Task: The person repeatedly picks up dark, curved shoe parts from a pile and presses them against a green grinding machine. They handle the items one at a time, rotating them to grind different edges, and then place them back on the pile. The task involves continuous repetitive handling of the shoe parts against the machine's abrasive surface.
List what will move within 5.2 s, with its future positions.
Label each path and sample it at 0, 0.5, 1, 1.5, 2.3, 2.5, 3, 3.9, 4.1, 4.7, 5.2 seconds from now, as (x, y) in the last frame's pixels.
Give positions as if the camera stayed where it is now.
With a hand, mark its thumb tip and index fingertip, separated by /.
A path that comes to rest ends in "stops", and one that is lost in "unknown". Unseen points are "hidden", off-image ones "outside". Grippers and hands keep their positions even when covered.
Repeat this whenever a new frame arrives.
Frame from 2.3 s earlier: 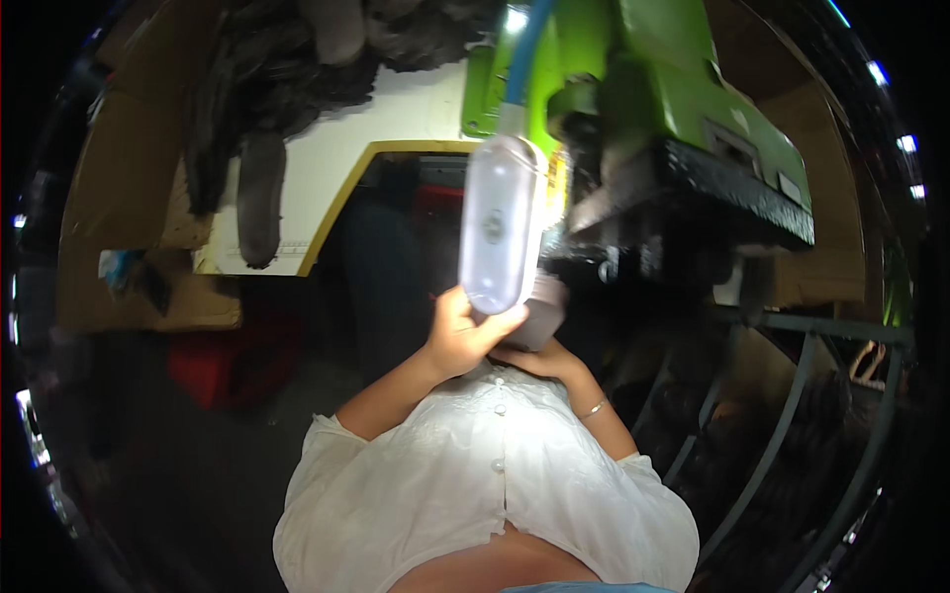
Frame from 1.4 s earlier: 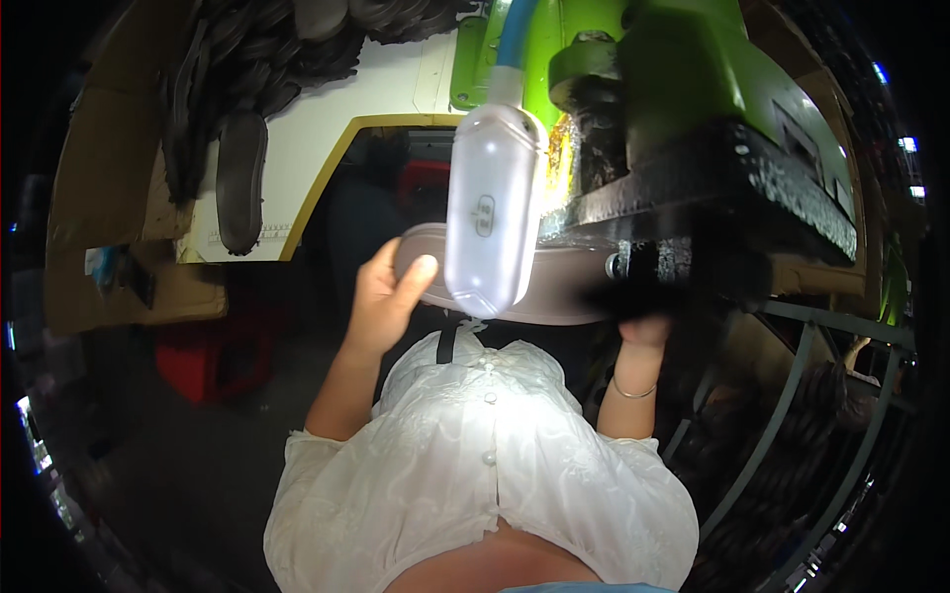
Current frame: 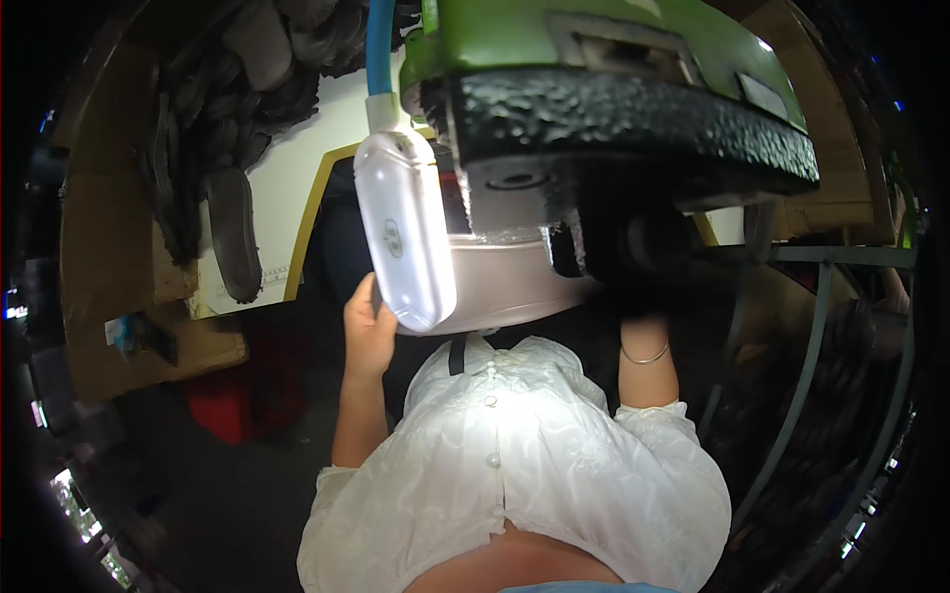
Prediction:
dark brown shoe sole: (497, 283) (516, 306) (803, 175) hidden hidden hidden hidden hidden hidden hidden hidden
dark brown shoe sole: (233, 234) (233, 234) (233, 234) (249, 245) (537, 300) (560, 292) (502, 279) (545, 297) (560, 287) (471, 287) (505, 276)
left hand: (403, 296)/(398, 268) (506, 350)/(511, 329) (344, 249)/(326, 232) (261, 281)/(229, 285) (535, 268)/(533, 243) (512, 281)/(510, 256) (383, 274)/(392, 258) (530, 262)/(533, 244) (506, 273)/(512, 251) (383, 315)/(387, 291) (508, 317)/(501, 297)
right hand: (587, 250)/(583, 219) (506, 264)/(513, 231) (804, 255)/(813, 244) (721, 225)/(723, 213) (539, 359)/(532, 334) (630, 322)/(630, 300) (578, 266)/(590, 220) (536, 344)/(523, 300) (628, 301)/(619, 276) (518, 259)/(525, 234) (526, 274)/(523, 230)

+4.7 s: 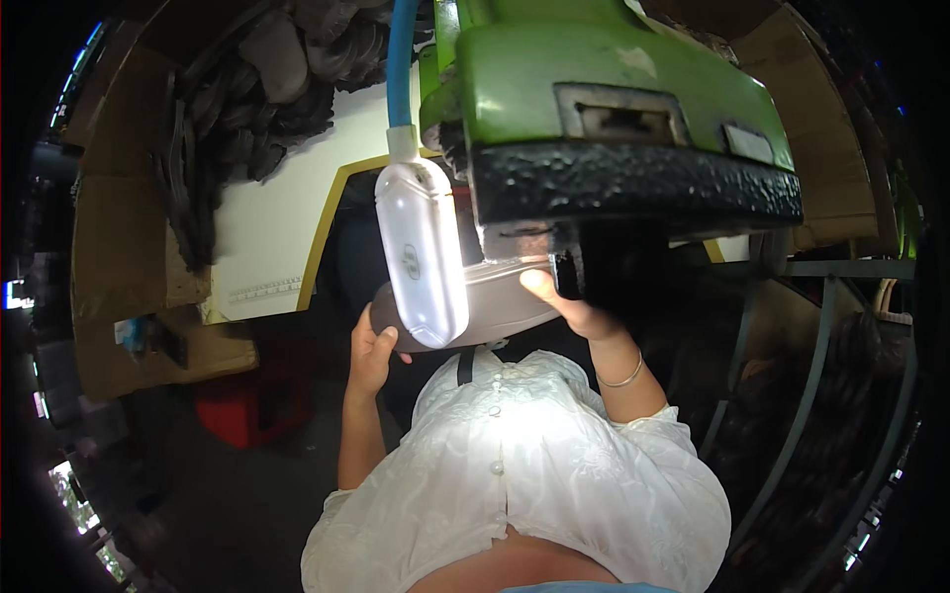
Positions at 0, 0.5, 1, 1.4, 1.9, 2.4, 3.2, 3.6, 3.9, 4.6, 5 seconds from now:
dark brown shoe sole: (482, 302) (515, 291) (559, 318) (648, 295) (782, 217) stops
double stack of dark soles: (716, 125) (716, 125) (716, 125) (716, 125) (716, 125) (721, 121) (700, 48) (737, 41) (737, 41) (737, 41) (729, 58)
dark brown shoe sole: hidden hidden hidden hidden (667, 23) (667, 23) (667, 23) outside (618, 3) outside outside
left hand: (395, 327)/(399, 303) (517, 331)/(510, 311) (531, 275)/(513, 275) (475, 297)/(480, 297) (485, 293)/(487, 287) (686, 169)/(678, 91) (659, 144)/(654, 103) (595, 135)/(559, 82) (609, 114)/(549, 56) (610, 115)/(549, 58) (604, 100)/(542, 52)
right hand: (529, 277)/(536, 252) (536, 292)/(535, 249) (570, 359)/(566, 344) (731, 304)/(729, 271) (803, 276)/(801, 265) (775, 155)/(752, 131) (706, 11)/outside outside outside (603, 4)/outside (674, 103)/(725, 96)

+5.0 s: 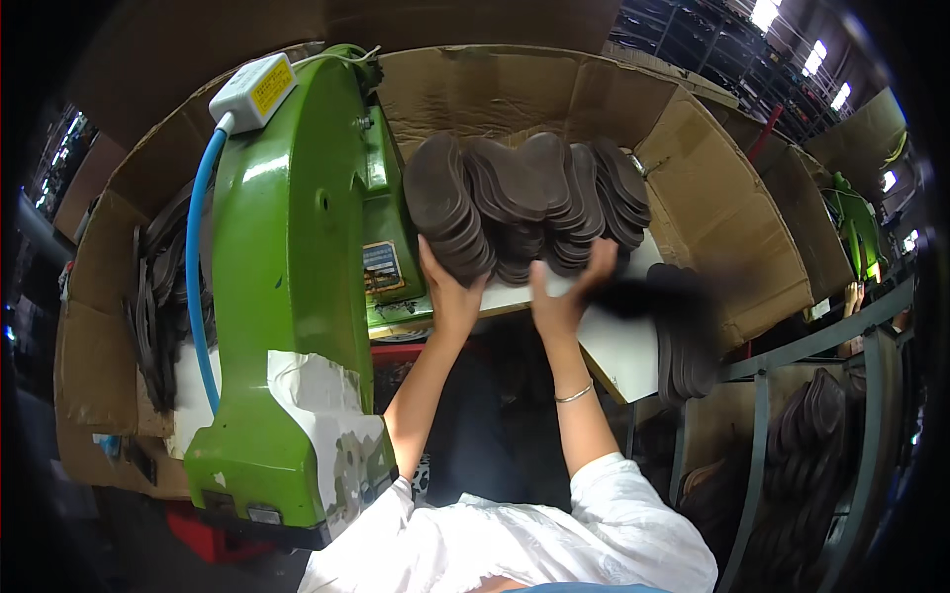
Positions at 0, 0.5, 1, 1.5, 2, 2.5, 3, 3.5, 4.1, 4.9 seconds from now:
dark brown shoe sole: hidden hidden hidden (137, 365) (145, 359) (299, 485) (407, 497) (402, 482) (380, 491) (401, 481)
stack of dark soles: (447, 205) (452, 171) (448, 171) hidden hidden hidden hidden hidden hidden hidden
stack of dark soles: (515, 237) (515, 237) (498, 185) hidden hidden hidden hidden hidden hidden hidden
double stack of dark soles: (591, 200) (595, 170) stops
left hand: (487, 271)/(420, 237) (491, 236)/(435, 204) (485, 257)/(443, 228) (228, 390)/(193, 385) (166, 393)/(149, 385) (296, 497)/(271, 475) (405, 476)/(414, 455) (374, 477)/(372, 456) (361, 508)/(369, 492) (371, 477)/(366, 458)
right hand: (548, 262)/(601, 238) (592, 191)/(635, 214) (524, 196)/(579, 211) (578, 312)/(586, 296) (504, 380)/(507, 366) (408, 513)/(406, 457) (443, 531)/(443, 509) (542, 436)/(552, 402) (397, 462)/(399, 437) (523, 451)/(520, 424)

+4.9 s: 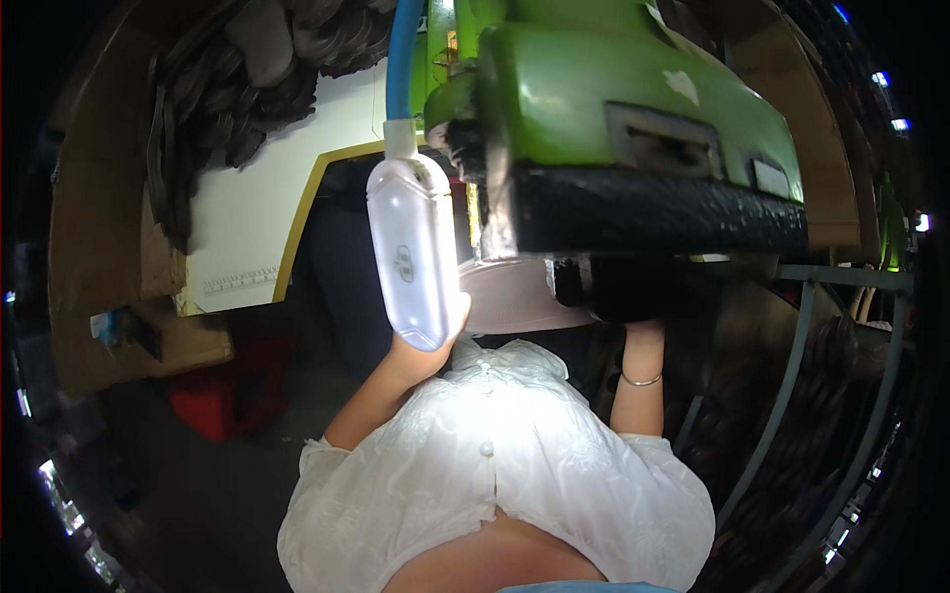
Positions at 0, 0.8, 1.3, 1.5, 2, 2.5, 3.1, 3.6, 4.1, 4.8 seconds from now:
dark brown shoe sole: (522, 294) (515, 316) (777, 213) hidden hidden hidden hidden hidden hidden hidden
dark brown shoe sole: hidden hidden hidden hidden (193, 174) (218, 196) (562, 267) (550, 312) (474, 292) (537, 307)
left hand: (460, 298)/(457, 273) (515, 358)/(515, 331) (393, 262)/(392, 251) (254, 206)/(220, 198) (221, 227)/(188, 216) (254, 240)/(230, 244) (550, 286)/(542, 256) (504, 292)/(500, 263) (372, 291)/(377, 271) (534, 265)/(531, 244)
right hand: (631, 280)/(626, 252) (484, 296)/(490, 239) (785, 269)/(783, 265) (776, 281)/(779, 281) (739, 251)/(748, 240) (655, 207)/(657, 193) (521, 321)/(511, 292) (626, 318)/(624, 292) (585, 268)/(574, 242) (528, 347)/(515, 287)

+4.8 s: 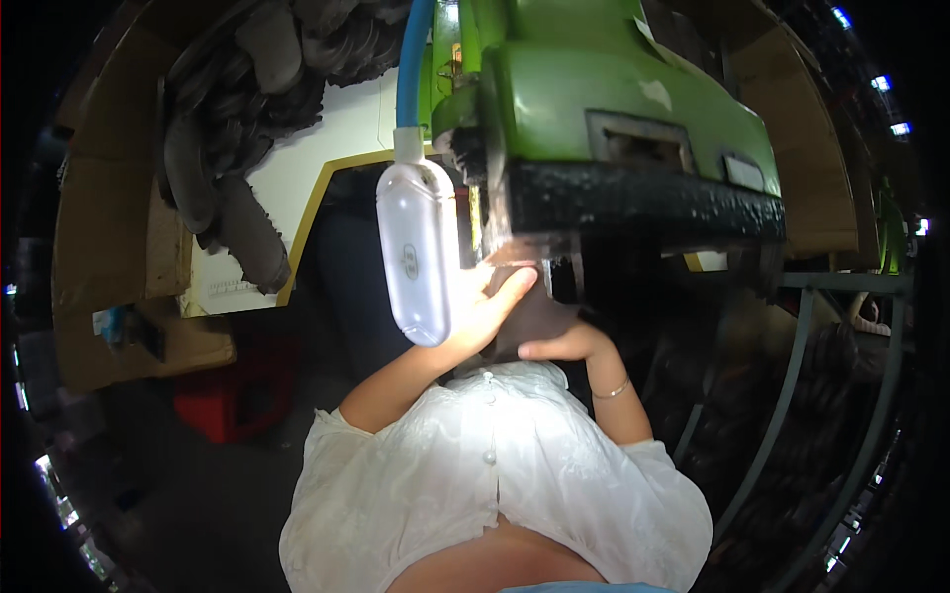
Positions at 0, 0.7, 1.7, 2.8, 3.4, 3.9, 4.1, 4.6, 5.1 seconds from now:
dark brown shoe sole: (534, 314) (458, 310) (783, 232) (766, 222) (758, 200) (765, 193) (765, 191) hidden hidden
dark brown shoe sole: (252, 234) (252, 234) (252, 234) (252, 234) (247, 240) (242, 245) (241, 246) (510, 305) (539, 316)
left hand: (530, 272)/(528, 252) (400, 321)/(403, 297) (329, 260)/(313, 251) (270, 255)/(242, 253) (272, 258)/(241, 259) (278, 258)/(247, 252) (256, 268)/(240, 256) (493, 316)/(480, 278) (508, 296)/(505, 261)
right hand: (526, 354)/(513, 295) (596, 275)/(566, 237) (787, 298)/(790, 289) (781, 246)/(775, 239) (737, 211)/(768, 178) (761, 189)/(794, 182) (758, 191)/(789, 175) (477, 352)/(469, 329) (572, 369)/(558, 328)

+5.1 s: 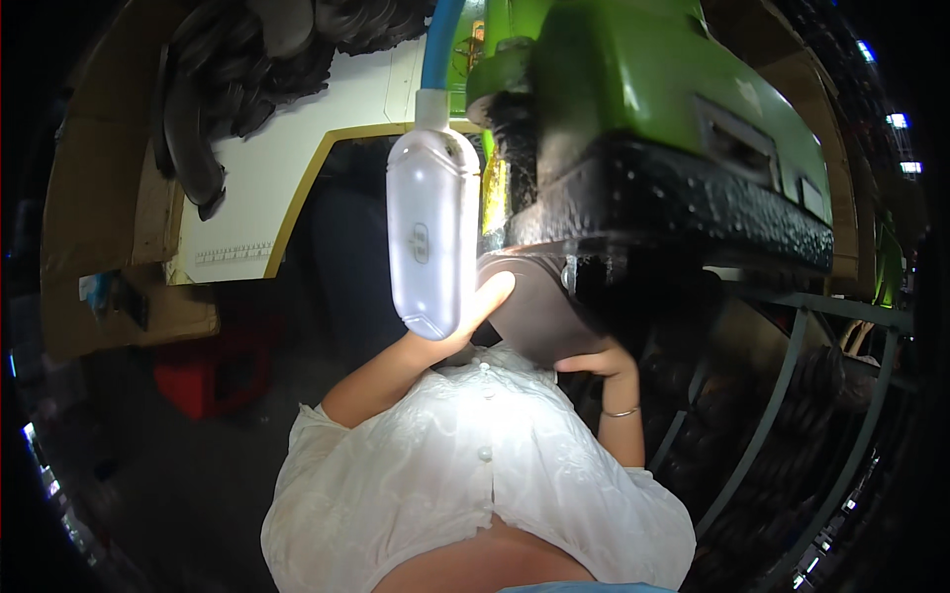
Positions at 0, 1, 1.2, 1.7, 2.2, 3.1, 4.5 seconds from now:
dark brown shoe sole: (537, 308) (520, 310) (519, 303) (511, 288) (495, 289) hidden hidden
dark brown shoe sole: (190, 145) (190, 145) (190, 145) (190, 145) (190, 145) (173, 139) (521, 291)
left hand: (511, 285)/(510, 249) (510, 294)/(503, 265) (518, 272)/(518, 245) (428, 278)/(439, 262) (408, 292)/(418, 277) (214, 167)/(191, 171) (445, 281)/(445, 255)
right hand: (564, 366)/(553, 322) (503, 270)/(506, 235) (521, 326)/(511, 285) (673, 245)/(649, 214) (543, 273)/(544, 219) (724, 256)/(738, 257) (636, 302)/(632, 265)

